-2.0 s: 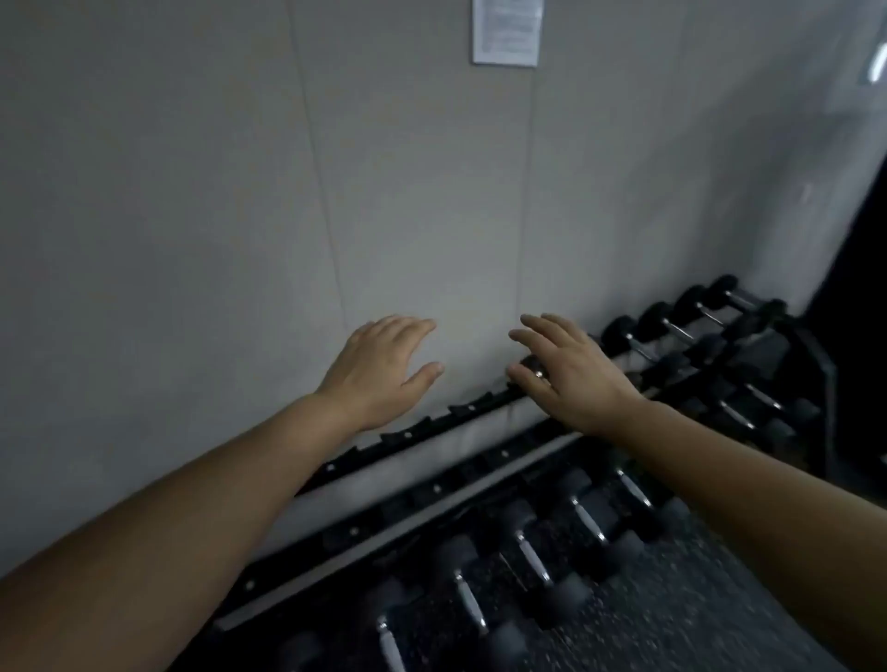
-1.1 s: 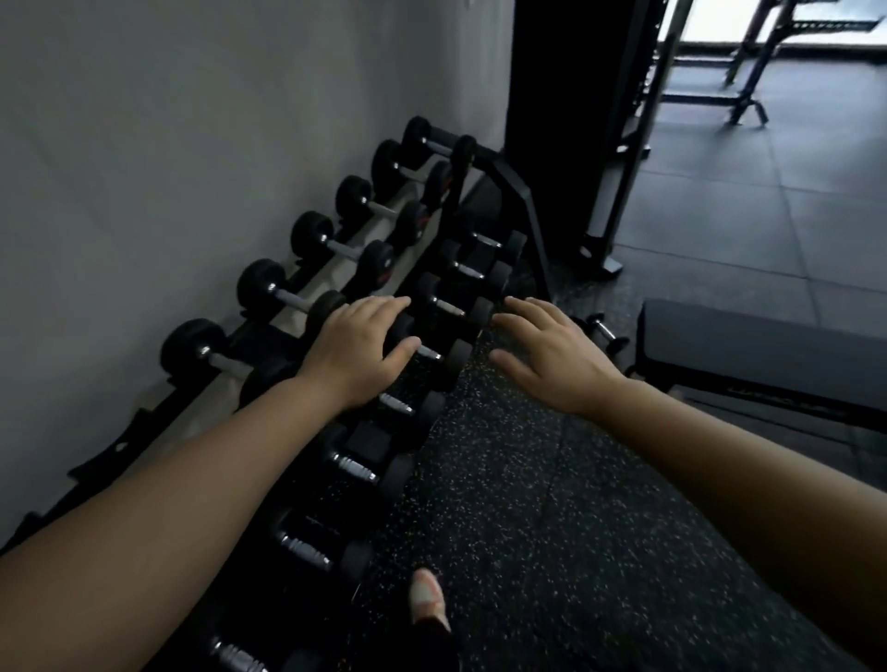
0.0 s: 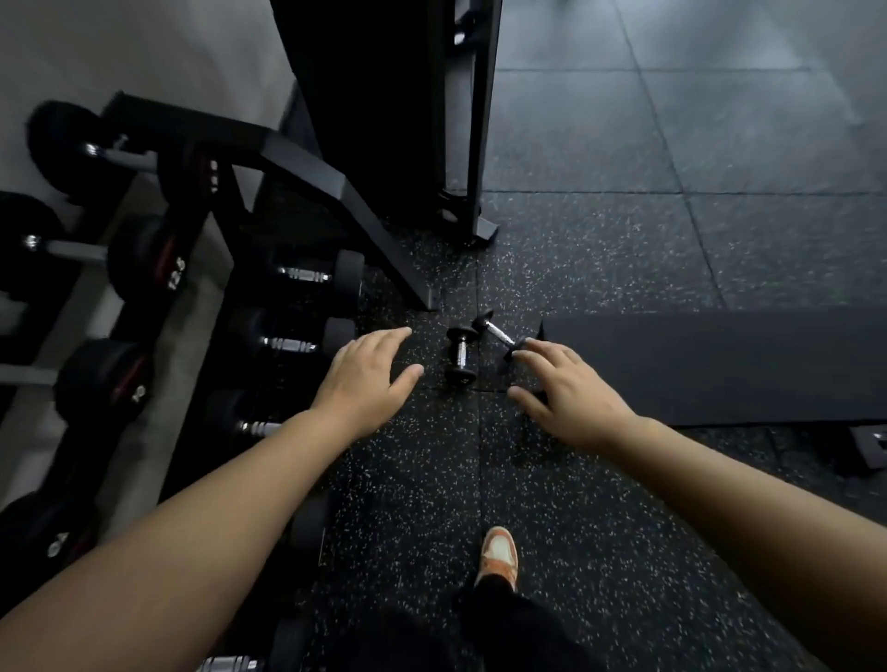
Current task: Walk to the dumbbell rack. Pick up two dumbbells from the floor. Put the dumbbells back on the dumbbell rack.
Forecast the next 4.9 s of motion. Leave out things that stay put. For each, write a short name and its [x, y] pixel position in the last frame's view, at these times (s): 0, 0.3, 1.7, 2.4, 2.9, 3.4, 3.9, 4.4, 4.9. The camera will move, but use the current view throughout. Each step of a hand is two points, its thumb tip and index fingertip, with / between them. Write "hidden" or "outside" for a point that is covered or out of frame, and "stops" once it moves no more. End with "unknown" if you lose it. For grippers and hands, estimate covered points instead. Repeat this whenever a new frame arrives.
small black dumbbell with chrome handle: [462, 355] [462, 355] [461, 355] [441, 288] [357, 241] [238, 610] hidden hidden hidden
small black dumbbell with chrome handle: [500, 335] [500, 335] [499, 334] [482, 265] [419, 191] [272, 411] outside hidden hidden
left hand: [418, 363]/[405, 325] [432, 304]/[421, 285] [472, 349]/[466, 356] [449, 278]/[443, 287] [359, 225]/[349, 242] [201, 545]/[225, 590] unknown
right hand: [511, 387]/[518, 350] [496, 323]/[502, 306] [484, 335]/[494, 336] [466, 262]/[476, 271] [389, 193]/[408, 206] [220, 445]/[269, 430] outside unknown

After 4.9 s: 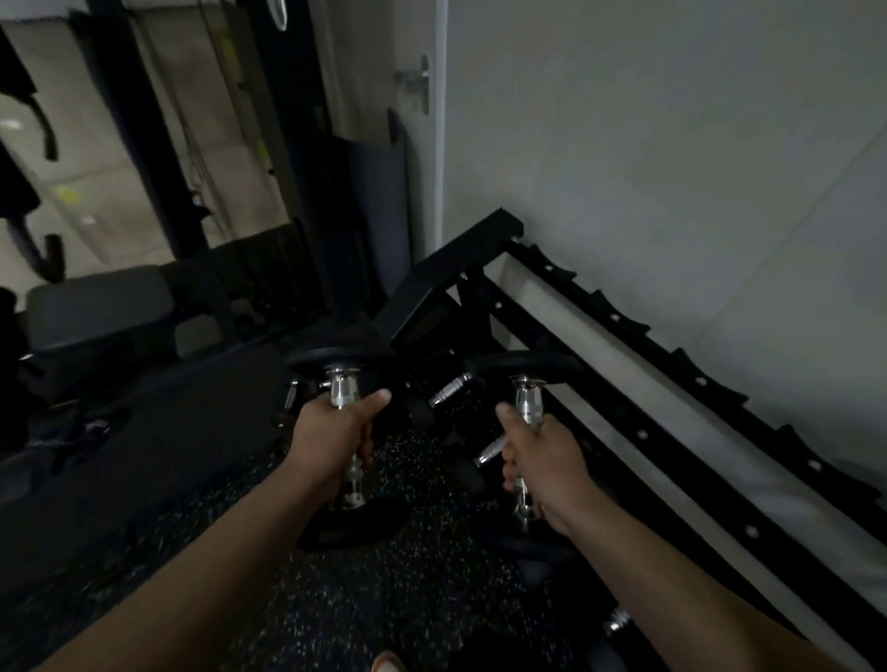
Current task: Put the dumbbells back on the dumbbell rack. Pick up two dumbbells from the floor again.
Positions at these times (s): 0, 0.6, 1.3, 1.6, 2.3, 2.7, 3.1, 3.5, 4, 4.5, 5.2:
small black dumbbell with chrome handle: [348, 441] [450, 267] [519, 268] [524, 276] [523, 284] [524, 284] [528, 269] [521, 272] stops
small black dumbbell with chrome handle: [527, 452] [544, 312] [575, 322] [580, 330] [592, 340] [596, 346] [596, 324] [590, 330] stops
left hand: [389, 392]/[361, 419] [483, 251]/[462, 257] [547, 265]/[527, 260] [551, 276]/[533, 269] [549, 283]/[532, 277] [550, 282]/[534, 278] [538, 270]/[529, 261] [464, 256]/[454, 250] [277, 300]/[269, 302] [217, 334]/[211, 336] [293, 390]/[287, 390]
right hand: [500, 405]/[507, 430] [534, 275]/[537, 296] [579, 286]/[568, 306] [584, 296]/[574, 314] [593, 304]/[587, 326] [594, 310]/[592, 333] [578, 306]/[602, 316] [511, 288]/[538, 292] [353, 303]/[377, 304] [270, 336]/[292, 335] [316, 384]/[323, 379]

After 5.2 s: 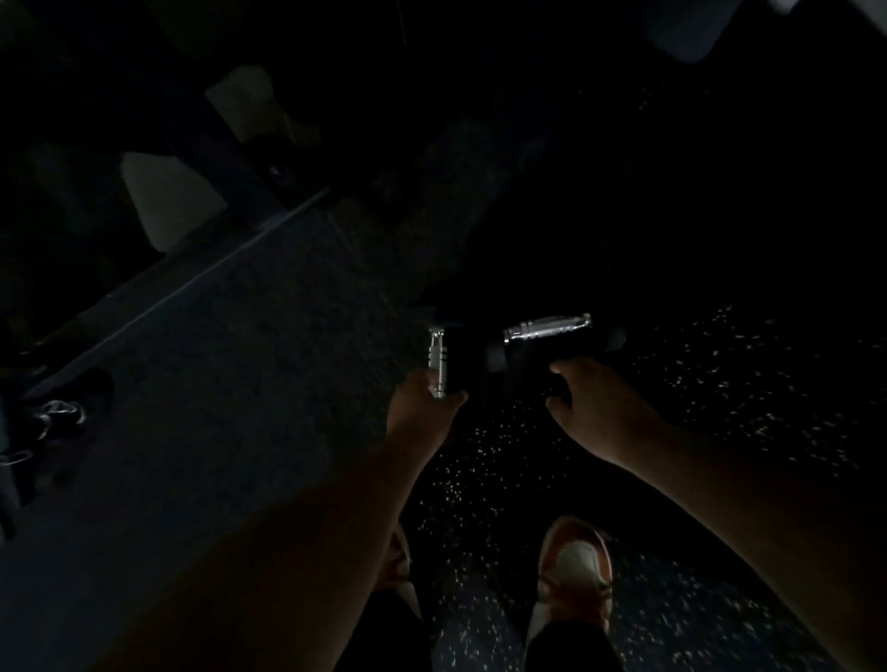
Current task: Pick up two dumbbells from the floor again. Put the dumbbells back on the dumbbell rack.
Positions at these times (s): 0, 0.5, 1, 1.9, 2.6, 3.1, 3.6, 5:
thicker black dumbbell with chrome handle: [437, 364] [436, 375] [436, 377] [396, 434] hidden hidden hidden hidden
thicker black dumbbell with chrome handle: [549, 328] [550, 331] [545, 328] [617, 409] hidden hidden hidden hidden
left hand: [465, 394]/[440, 381] [475, 350]/[446, 358] [462, 346]/[442, 354] [408, 350]/[402, 398] unknown
right hand: [546, 402]/[550, 367] [519, 358]/[525, 320] [506, 353]/[521, 334] [532, 363]/[563, 403] unknown

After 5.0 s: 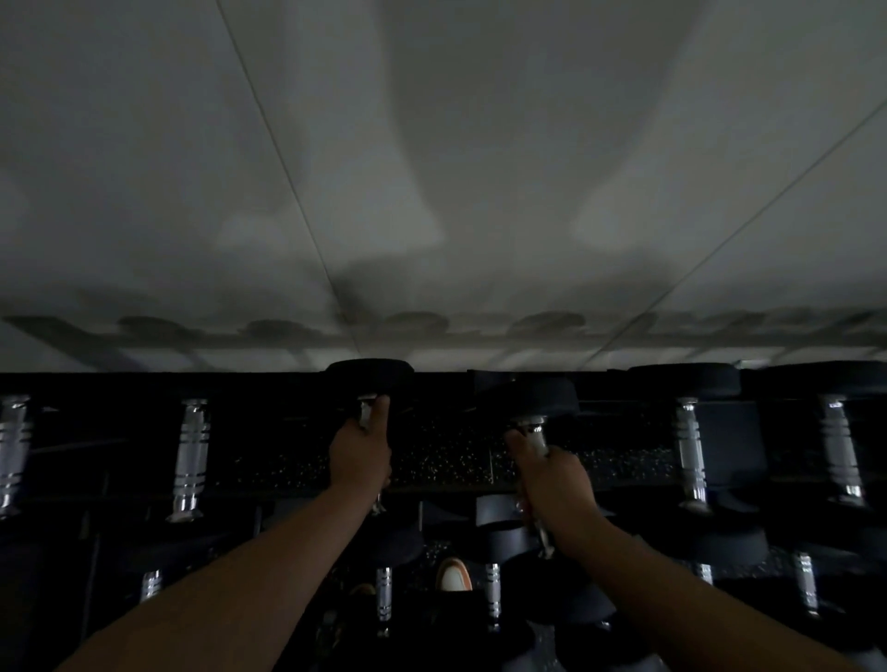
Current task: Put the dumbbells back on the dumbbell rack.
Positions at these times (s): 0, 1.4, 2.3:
thicker black dumbbell with chrome handle: [538, 485] [527, 456] [526, 459]
left hand: [384, 395]/[381, 438] [378, 398]/[371, 431] [379, 400]/[367, 427]
right hand: [511, 430]/[515, 480] [508, 405]/[515, 441] [508, 409]/[521, 435]

